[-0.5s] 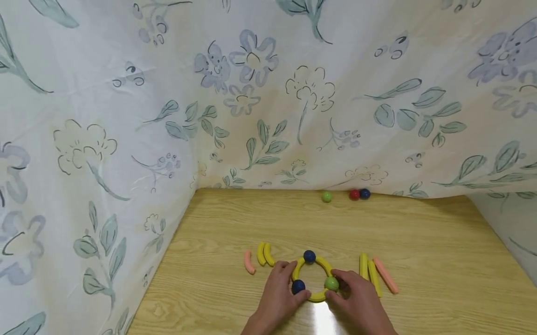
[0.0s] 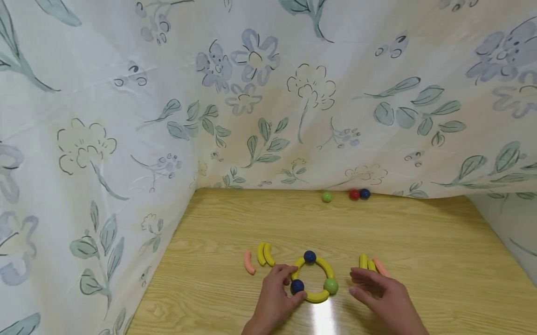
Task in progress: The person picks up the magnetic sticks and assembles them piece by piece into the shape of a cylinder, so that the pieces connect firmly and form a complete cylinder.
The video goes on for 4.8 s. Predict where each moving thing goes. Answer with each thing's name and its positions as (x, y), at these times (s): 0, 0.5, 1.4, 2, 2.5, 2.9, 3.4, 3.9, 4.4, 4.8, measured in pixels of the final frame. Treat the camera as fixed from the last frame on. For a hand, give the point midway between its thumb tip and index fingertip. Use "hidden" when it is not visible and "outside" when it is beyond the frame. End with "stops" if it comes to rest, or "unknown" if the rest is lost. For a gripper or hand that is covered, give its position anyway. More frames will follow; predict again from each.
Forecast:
straight pink magnetic stick: (380, 266) (380, 266) (380, 266) (385, 270) (374, 247) (343, 238) (319, 237) (313, 240) stops
right hand: (353, 280) (425, 277) (396, 271) (389, 279) (376, 248) (344, 239) (319, 240) (313, 243) stops

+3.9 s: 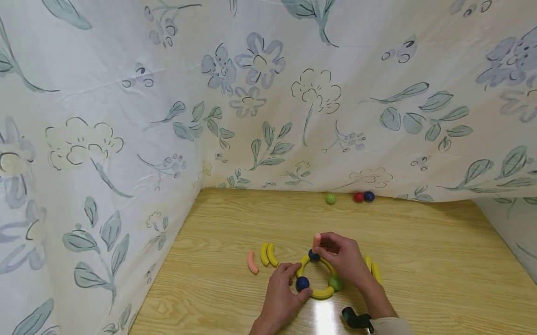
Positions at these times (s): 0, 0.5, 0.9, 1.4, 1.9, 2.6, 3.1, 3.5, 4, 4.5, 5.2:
dark blue magnetic ball: (314, 255) (314, 255) (312, 255) (309, 257) (308, 260) (304, 266) (300, 272) stops
dark blue magnetic ball: (302, 284) (302, 284) (303, 286) (308, 289) (313, 294) (316, 300) (319, 305) (321, 305) (326, 300) (327, 299) (334, 292)
green magnetic ball: (336, 282) (336, 282) (336, 280) (337, 275) (338, 275) (336, 273) (332, 273) (331, 272) (334, 267) (333, 266) (329, 259)
curved yellow magnetic stick: (329, 265) (329, 265) (328, 265) (326, 260) (327, 261) (322, 261) (316, 265) (315, 266) (319, 262) (318, 262) (315, 258)
curved yellow magnetic stick: (323, 293) (323, 293) (324, 293) (328, 291) (331, 293) (334, 293) (334, 293) (335, 292) (338, 287) (339, 285) (339, 275)
curved yellow magnetic stick: (302, 264) (302, 264) (302, 265) (301, 270) (302, 276) (304, 288) (304, 296) (305, 297) (310, 294) (310, 294) (315, 293)
straight pink magnetic stick: (316, 243) (315, 244) (314, 244) (310, 245) (309, 249) (303, 253) (300, 264) (299, 265) (304, 261) stops
straight yellow magnetic stick: (376, 273) (376, 273) (376, 273) (376, 273) (376, 273) (376, 273) (376, 273) (376, 273) (388, 280) (391, 261) (371, 236)
left hand: (309, 279) (308, 280) (309, 280) (310, 281) (305, 264) (307, 264) (304, 273) (305, 274) (308, 271) (308, 271) (310, 275)
right hand: (316, 246) (316, 246) (319, 246) (359, 257) (398, 275) (418, 283) (400, 280) (386, 280) (380, 277) (383, 254) (354, 240)

